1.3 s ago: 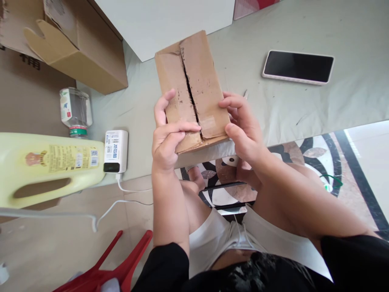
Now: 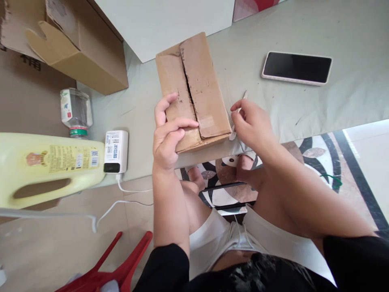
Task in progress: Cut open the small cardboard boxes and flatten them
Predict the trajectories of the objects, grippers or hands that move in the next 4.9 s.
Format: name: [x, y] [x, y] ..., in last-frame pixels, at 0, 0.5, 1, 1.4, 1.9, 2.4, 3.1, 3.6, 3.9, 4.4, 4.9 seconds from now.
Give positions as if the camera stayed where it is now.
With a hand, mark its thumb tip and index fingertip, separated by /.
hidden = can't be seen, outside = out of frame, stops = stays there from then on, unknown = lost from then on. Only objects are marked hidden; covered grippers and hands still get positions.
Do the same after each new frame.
small brown cardboard box: [193, 93] [195, 97] [196, 99] [192, 95] [194, 91] [194, 92] [194, 92] [177, 92] [179, 86] [178, 86] [182, 82]
white utility knife: [241, 109] [247, 97] [261, 85] [248, 94] [253, 143] [254, 151] [264, 159] [314, 106] [262, 96] [243, 118] [235, 114]
left hand: [182, 132]/[194, 128] [187, 133]/[195, 122] [212, 157]/[191, 114] [199, 146]/[173, 108] [198, 143]/[180, 112] [197, 142]/[184, 113] [194, 142]/[180, 112] [137, 133]/[144, 101] [128, 127]/[111, 100] [133, 130]/[112, 116] [140, 124]/[120, 109]
right hand: [233, 113]/[230, 113] [245, 116]/[238, 107] [263, 112]/[269, 91] [253, 133]/[250, 108] [250, 153]/[241, 146] [244, 160]/[243, 154] [264, 171]/[238, 157] [245, 130]/[237, 117] [243, 115]/[242, 104] [232, 131]/[233, 128] [230, 132]/[232, 126]

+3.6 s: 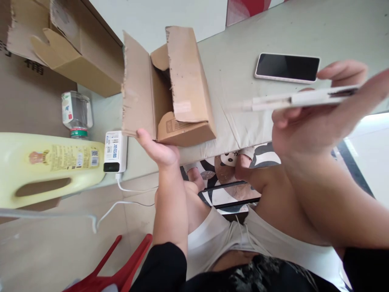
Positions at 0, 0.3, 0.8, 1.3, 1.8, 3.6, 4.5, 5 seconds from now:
small brown cardboard box: [173, 91] [175, 85] [174, 85] [179, 82] [180, 81] [177, 80] [196, 78] [198, 81]
white utility knife: [298, 99] [254, 94] [238, 116] [230, 112] [232, 112] [225, 98] hidden hidden
left hand: [135, 129]/[143, 100] [127, 123]/[111, 100] [132, 128]/[111, 115] [139, 122]/[120, 109] [139, 120]/[120, 111] [145, 121]/[141, 117] [160, 113]/[167, 117] [158, 116]/[163, 114]
right hand: [237, 124]/[230, 114] [237, 112]/[235, 102] [227, 129]/[229, 126] [226, 130]/[228, 124] [226, 130]/[227, 122] [213, 127]/[213, 108] [215, 122]/[220, 100] [216, 124]/[215, 120]

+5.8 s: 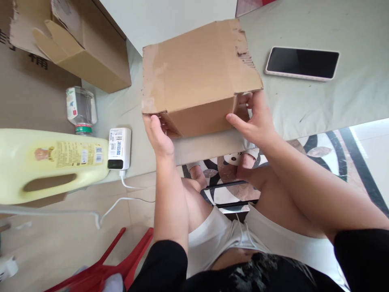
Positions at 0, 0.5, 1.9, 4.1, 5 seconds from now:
small brown cardboard box: [198, 79] [199, 79] [185, 101] hidden hidden
left hand: [152, 112]/[156, 107] [136, 116]/[150, 109] unknown
right hand: [228, 115]/[236, 99] [235, 105]/[242, 83] [256, 92]/[251, 95] outside [76, 80]/[55, 77]

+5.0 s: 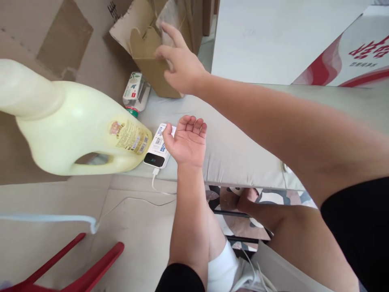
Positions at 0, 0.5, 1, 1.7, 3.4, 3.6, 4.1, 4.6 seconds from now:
small brown cardboard box with torn flaps: [159, 53] [172, 52] [250, 143] [235, 145] [264, 109] [254, 118] [241, 123] [240, 122]
left hand: [165, 123]/[185, 120] [158, 128]/[177, 126] [176, 130]/[198, 115] [257, 122]/[247, 111] unknown
right hand: [175, 73]/[157, 63] [186, 70]/[183, 73] [332, 149]/[332, 143] unknown

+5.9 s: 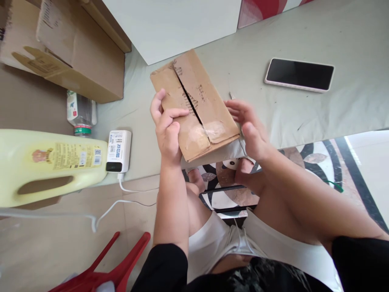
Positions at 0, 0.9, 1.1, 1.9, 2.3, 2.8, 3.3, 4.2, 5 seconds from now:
white utility knife: [233, 104] [242, 103] [244, 102] [247, 171] [239, 174] [235, 167] [244, 164] [252, 162] [254, 163]
left hand: [176, 125]/[185, 119] [175, 124]/[186, 119] [175, 125]/[186, 119] [176, 126]/[185, 119] [175, 126]/[185, 118] [175, 126]/[185, 120] [176, 126]/[184, 118] [176, 125]/[185, 120] [210, 161]/[194, 122]
right hand: [241, 121]/[225, 105] [243, 116]/[241, 109] [245, 116]/[244, 104] [240, 165]/[229, 163] [234, 172]/[224, 175] [230, 164]/[221, 164] [235, 160]/[225, 159] [240, 158]/[230, 158] [243, 173]/[234, 164]

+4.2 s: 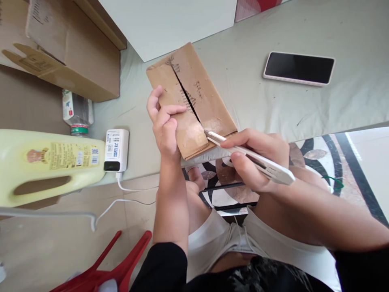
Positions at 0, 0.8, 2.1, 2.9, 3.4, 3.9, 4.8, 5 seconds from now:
small brown cardboard box with torn flaps: [192, 101] [196, 99] [190, 80] [195, 79] [199, 90] [193, 116] [186, 112] [194, 123]
white utility knife: [249, 157] [249, 159] [242, 91] stops
left hand: [172, 122]/[182, 117] [207, 158]/[190, 118] [158, 119]/[162, 118] [137, 113]/[148, 103] [153, 114]/[158, 115] unknown
right hand: [237, 154]/[228, 154] [240, 169]/[231, 160] [226, 123]/[222, 101] [222, 116]/[235, 94] [253, 97]/[241, 99] [256, 98]/[250, 110] [240, 104]/[241, 98] [242, 103]/[237, 101]

